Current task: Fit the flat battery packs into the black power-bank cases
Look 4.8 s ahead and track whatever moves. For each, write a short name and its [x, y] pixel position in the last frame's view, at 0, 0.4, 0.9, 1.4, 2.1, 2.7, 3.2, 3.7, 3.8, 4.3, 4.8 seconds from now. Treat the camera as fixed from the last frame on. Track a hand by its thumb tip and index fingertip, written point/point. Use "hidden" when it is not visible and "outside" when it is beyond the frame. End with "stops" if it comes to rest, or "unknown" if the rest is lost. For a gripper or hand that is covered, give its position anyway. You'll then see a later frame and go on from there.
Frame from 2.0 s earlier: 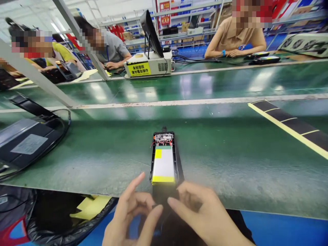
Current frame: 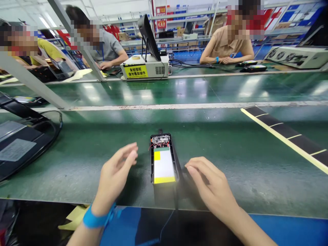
black power-bank case with battery pack: [163, 160] [158, 166] [171, 189] [173, 188] [173, 189] [170, 191] [168, 193] [167, 193] [166, 193] [165, 194] [166, 196]
left hand: [142, 152]/[142, 146] [157, 146]/[149, 139] [156, 184]/[154, 164] [157, 182]/[162, 170] [158, 182]/[165, 175] [163, 211]/[160, 179] [157, 208]/[159, 184] [156, 205]/[158, 184] [157, 205]/[158, 184] stops
right hand: [186, 170]/[182, 172] [157, 174]/[162, 163] [169, 217]/[173, 178] [173, 210]/[177, 187] [176, 197]/[180, 183] [180, 199]/[177, 179] [176, 203]/[174, 183] [172, 202]/[173, 183] [172, 202]/[174, 182] [169, 210]/[171, 182] [169, 210]/[171, 183]

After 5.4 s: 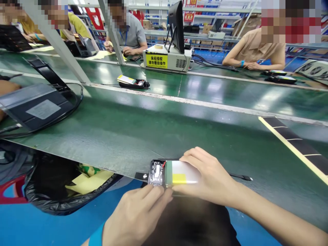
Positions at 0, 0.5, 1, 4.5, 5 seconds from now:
black power-bank case with battery pack: [176, 175] [176, 176] [176, 176] hidden [185, 175]
black power-bank case with battery pack: [133, 83] [133, 83] [133, 83] [189, 81] [143, 117]
left hand: [166, 199]/[175, 192] [164, 209]/[172, 203] [157, 195]/[164, 194] [184, 76]/[181, 83] [136, 117]/[131, 121]
right hand: [174, 188]/[181, 167] [174, 189]/[181, 168] [177, 178]/[183, 171] unknown

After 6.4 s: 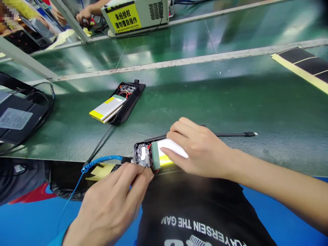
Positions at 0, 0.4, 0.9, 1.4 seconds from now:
left hand: [141, 180]/[149, 175] [151, 175]/[152, 174] [149, 168]/[152, 160] [160, 165]/[168, 136]

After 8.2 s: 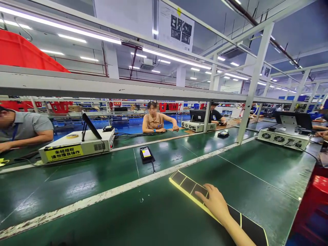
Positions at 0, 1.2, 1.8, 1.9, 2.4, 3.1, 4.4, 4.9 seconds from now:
yellow backing strip with black foam pads: [218, 206] outside outside outside outside outside outside outside
black foam pad: [178, 178] outside outside outside outside outside hidden hidden
right hand: [198, 193]/[202, 187] outside outside outside outside outside outside outside

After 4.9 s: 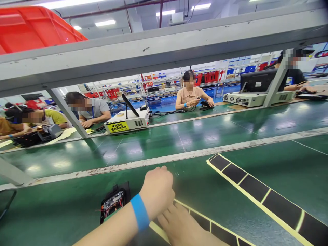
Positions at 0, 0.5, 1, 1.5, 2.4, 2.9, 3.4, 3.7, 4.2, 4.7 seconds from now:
black power-bank case with battery pack: [114, 206] [114, 206] [114, 206] [114, 206] [102, 234] [104, 233] outside outside outside outside
yellow backing strip with black foam pads: [202, 228] [192, 227] stops

